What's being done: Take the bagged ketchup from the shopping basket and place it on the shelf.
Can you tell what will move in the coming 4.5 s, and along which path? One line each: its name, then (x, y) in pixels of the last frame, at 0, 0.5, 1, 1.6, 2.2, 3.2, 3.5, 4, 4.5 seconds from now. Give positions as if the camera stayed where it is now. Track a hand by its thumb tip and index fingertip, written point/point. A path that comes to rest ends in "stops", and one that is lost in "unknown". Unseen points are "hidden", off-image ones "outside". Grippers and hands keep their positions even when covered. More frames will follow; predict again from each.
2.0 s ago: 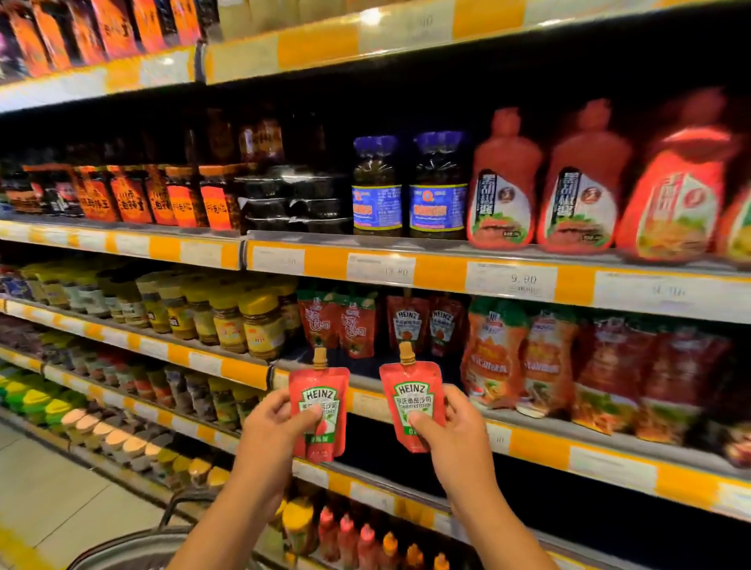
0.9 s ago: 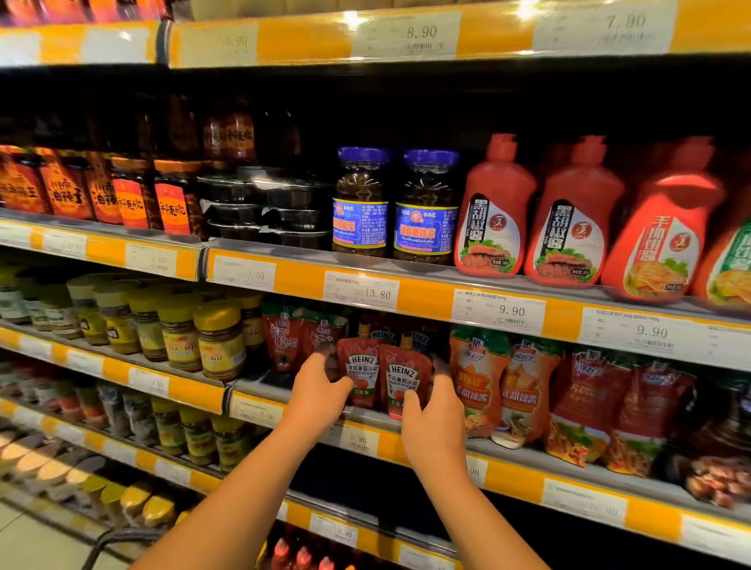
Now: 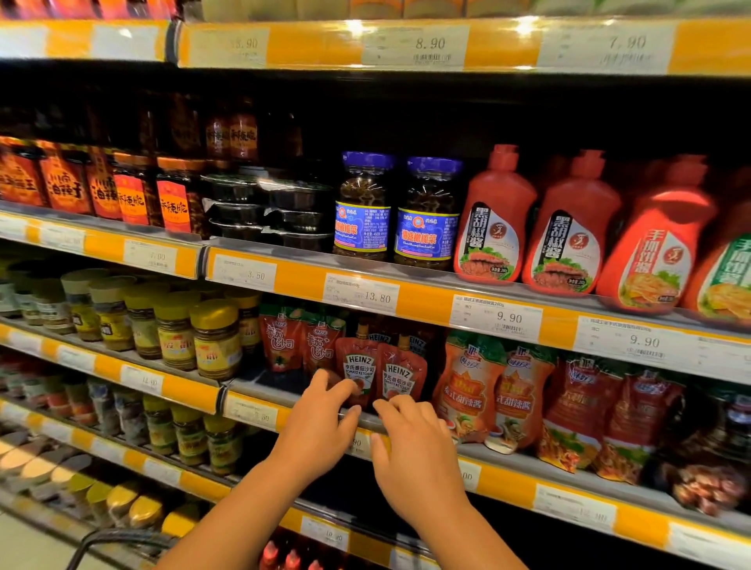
red Heinz ketchup pouch: (358, 369) (369, 356) (370, 350) stops
red Heinz ketchup pouch: (400, 377) (410, 363) (407, 357) stops
left hand: (362, 404)/(361, 390) (375, 395)/(379, 385) (370, 398)/(376, 376) (343, 398)/(345, 374) (123, 558)/(127, 522) outside outside outside outside
right hand: (371, 428)/(372, 394) (376, 411)/(379, 394) (376, 405)/(383, 396) (370, 407)/(382, 382) (170, 525)/(172, 486) outside outside outside outside

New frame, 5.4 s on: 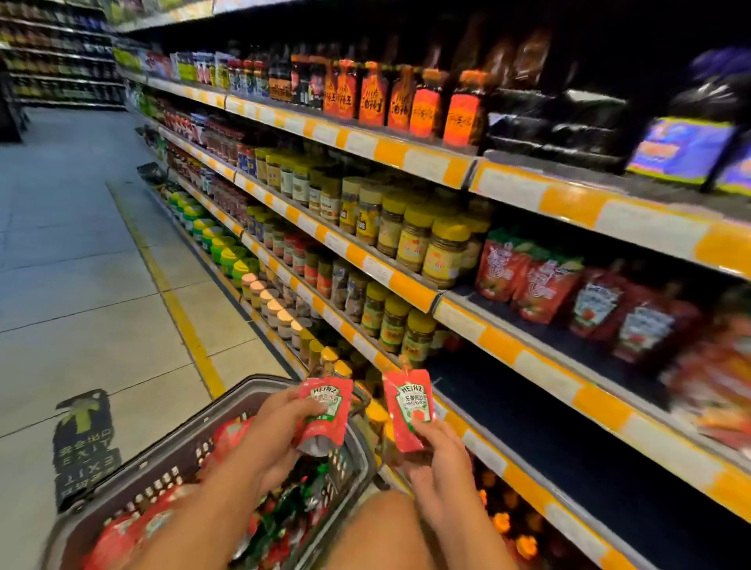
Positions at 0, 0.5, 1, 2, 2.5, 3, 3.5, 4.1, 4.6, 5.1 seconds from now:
red Heinz ketchup pouch: (324, 410) (506, 359) (585, 325) (580, 321) (588, 316) (589, 310) (596, 305) (598, 302) (594, 307) (594, 307)
red Heinz ketchup pouch: (411, 407) (601, 393) (684, 361) (642, 346) (651, 341) (644, 334) (645, 328) stops
left hand: (326, 417)/(327, 401) (510, 371)/(499, 344) (588, 331)/(578, 311) (584, 322)/(569, 293) (587, 356)/(594, 349) (595, 346)/(589, 348) (598, 343)/(581, 352) (605, 342)/(597, 346) (541, 349)/(551, 334) (345, 418)/(354, 402)
right hand: (407, 426)/(409, 419) (582, 405)/(589, 387) (676, 359)/(688, 351) (648, 346)/(664, 353) (614, 377)/(613, 359) (597, 372)/(614, 356) (600, 362)/(611, 364) (597, 359)/(612, 369) (610, 371)/(616, 355) (392, 397)/(391, 377)

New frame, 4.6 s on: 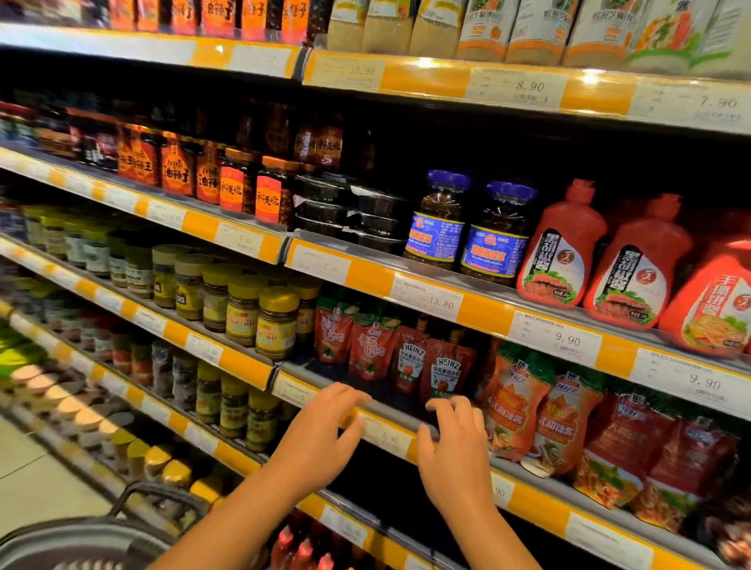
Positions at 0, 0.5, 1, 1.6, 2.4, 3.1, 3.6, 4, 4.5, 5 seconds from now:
red Heinz ketchup pouch: hidden hidden hidden outside outside outside outside (268, 462) (394, 395) (403, 382)
red Heinz ketchup pouch: hidden hidden outside outside outside outside (188, 540) (359, 450) (469, 413) (458, 405)
left hand: (365, 416)/(373, 397) (149, 568)/(162, 541) outside outside outside outside (93, 562)/(67, 517) (271, 469)/(262, 430) (394, 399)/(389, 372) (405, 383)/(395, 362)
right hand: (423, 422)/(426, 404) (209, 520)/(206, 495) outside outside outside outside (189, 564)/(205, 535) (354, 472)/(372, 454) (461, 426)/(483, 422) (448, 414)/(472, 412)

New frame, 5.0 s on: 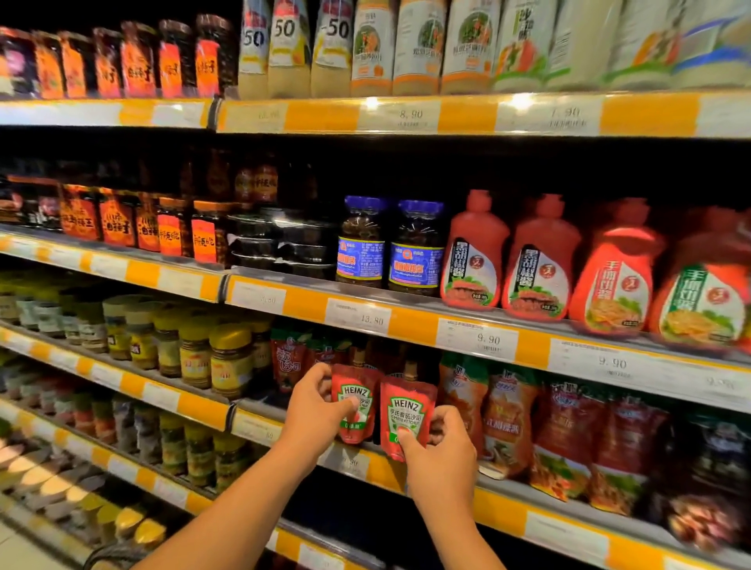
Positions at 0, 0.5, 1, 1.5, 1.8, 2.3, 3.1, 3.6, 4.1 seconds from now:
red Heinz ketchup pouch: (354, 402) (354, 398) (355, 395) (355, 393) (355, 390) (362, 380) stops
red Heinz ketchup pouch: (406, 417) (395, 413) (395, 410) (394, 409) (395, 401) (396, 389) stops
left hand: (357, 403)/(344, 383) (353, 404)/(346, 384) (348, 409)/(340, 394) (330, 414)/(334, 394) (355, 425)/(356, 407) (359, 420)/(361, 406) (320, 439)/(326, 420) outside outside
right hand: (399, 428)/(420, 423) (394, 420)/(412, 421) (392, 424)/(410, 420) (396, 446)/(411, 405) (366, 449)/(376, 411) (367, 433)/(377, 415) (343, 441)/(351, 410) (161, 567)/(178, 515) outside

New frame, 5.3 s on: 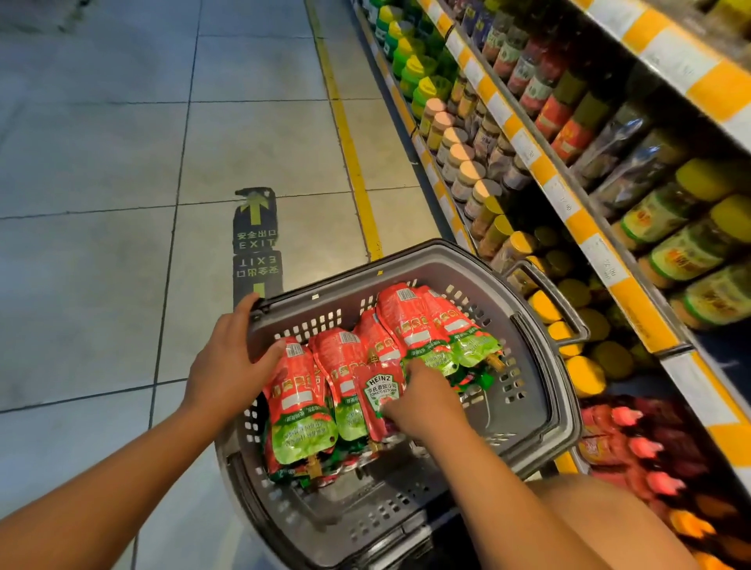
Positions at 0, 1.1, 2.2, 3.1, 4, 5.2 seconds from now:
red Heinz ketchup pouch: (383, 397) (400, 407) outside hidden outside outside
left hand: (287, 342)/(254, 293) (286, 344)/(250, 294) outside outside outside outside
right hand: (382, 408)/(401, 375) (393, 431)/(414, 410) outside unknown

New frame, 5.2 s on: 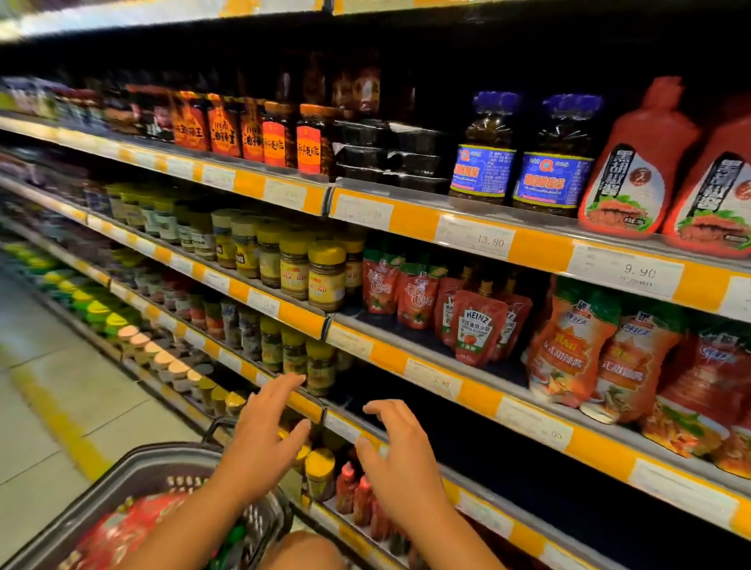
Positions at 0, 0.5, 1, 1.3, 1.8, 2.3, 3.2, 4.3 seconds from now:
red ketchup pouch with light green top: hidden hidden outside outside outside outside outside (114, 566)
left hand: (311, 417)/(309, 375) outside outside outside outside outside outside outside
right hand: (358, 432)/(358, 406) (171, 523)/(185, 493) outside outside outside outside outside/(84, 547) (111, 551)/(129, 530)

